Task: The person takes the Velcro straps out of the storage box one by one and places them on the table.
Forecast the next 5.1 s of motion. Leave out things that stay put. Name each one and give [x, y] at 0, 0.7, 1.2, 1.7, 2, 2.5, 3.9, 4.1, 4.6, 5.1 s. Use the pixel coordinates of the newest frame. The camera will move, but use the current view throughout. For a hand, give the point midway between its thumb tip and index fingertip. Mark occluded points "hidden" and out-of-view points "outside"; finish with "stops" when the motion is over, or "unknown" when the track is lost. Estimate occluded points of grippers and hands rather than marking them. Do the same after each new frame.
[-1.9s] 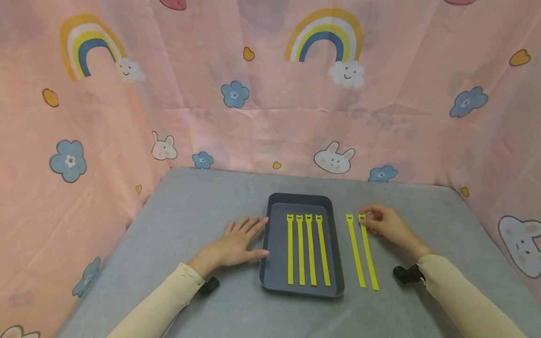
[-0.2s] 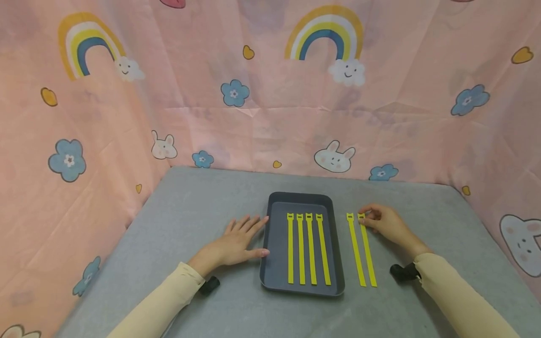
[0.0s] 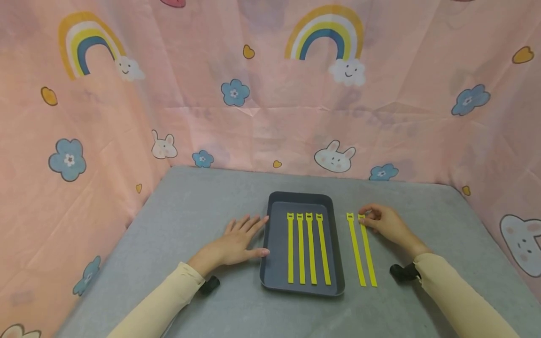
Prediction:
right hand: [367, 216] [368, 209] [357, 204] [339, 201] [326, 198] [310, 196] [297, 212] stops

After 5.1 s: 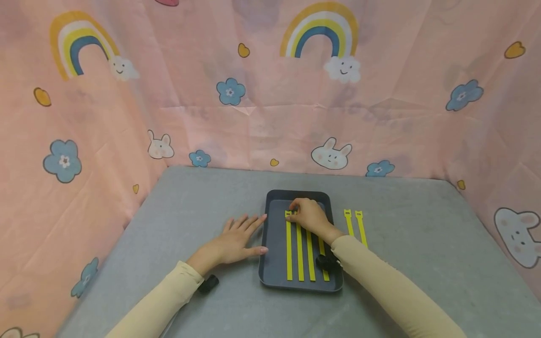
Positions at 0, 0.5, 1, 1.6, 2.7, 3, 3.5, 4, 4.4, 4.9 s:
yellow Velcro strap: [289, 245] [286, 246] [287, 246] [287, 246] [288, 246] [288, 245] [285, 241] [283, 237] [283, 235] [280, 232]
right hand: [295, 213] [295, 214] [294, 215] [295, 214] [291, 217] [289, 215] [287, 209] [287, 204] [287, 201] [284, 197]

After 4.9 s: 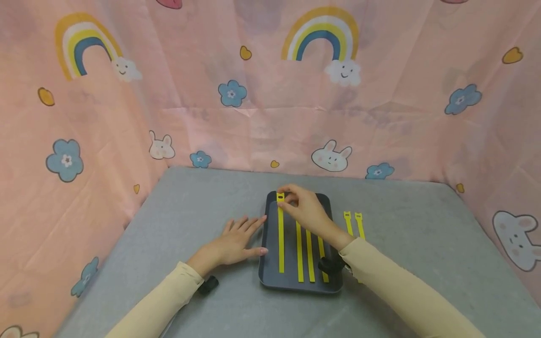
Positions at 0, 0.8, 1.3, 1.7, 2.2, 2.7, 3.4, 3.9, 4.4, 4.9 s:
yellow Velcro strap: [281, 233] [286, 224] [294, 217] [305, 209] [323, 204] [344, 200] [366, 201] [375, 207] [379, 211] [382, 217]
right hand: [285, 199] [290, 190] [298, 182] [310, 172] [332, 167] [354, 163] [378, 166] [386, 171] [391, 176] [392, 181]

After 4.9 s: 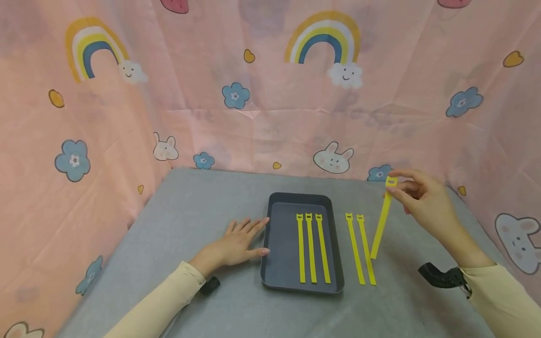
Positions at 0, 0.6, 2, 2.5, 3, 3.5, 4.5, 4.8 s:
yellow Velcro strap: [383, 218] [389, 227] [387, 245] [384, 247] [379, 248] stops
right hand: [393, 182] [397, 192] [390, 206] [385, 208] [379, 210] [377, 211] [375, 215] [375, 216]

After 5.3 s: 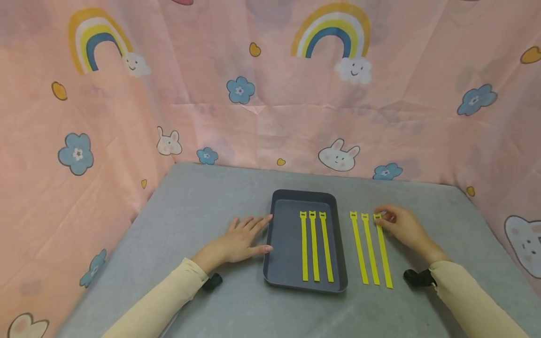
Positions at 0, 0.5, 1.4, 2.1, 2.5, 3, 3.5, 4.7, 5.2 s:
yellow Velcro strap: [383, 251] [384, 252] [384, 253] [380, 238] stops
right hand: [381, 215] [381, 217] [381, 217] [370, 206] [357, 205] [345, 202] [335, 201] [317, 203] [314, 201]

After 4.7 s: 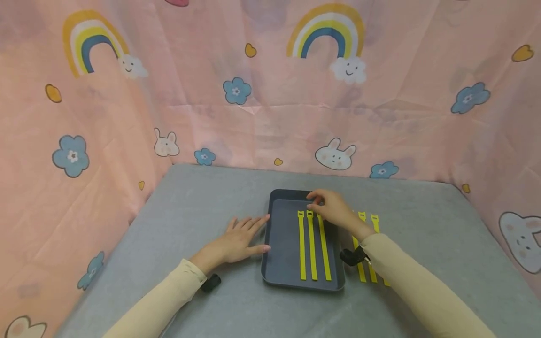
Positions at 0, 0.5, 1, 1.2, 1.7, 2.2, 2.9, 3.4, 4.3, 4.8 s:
right hand: [314, 202] [311, 200] [309, 209] [308, 210] [307, 211] [308, 214] [306, 214] [303, 215] stops

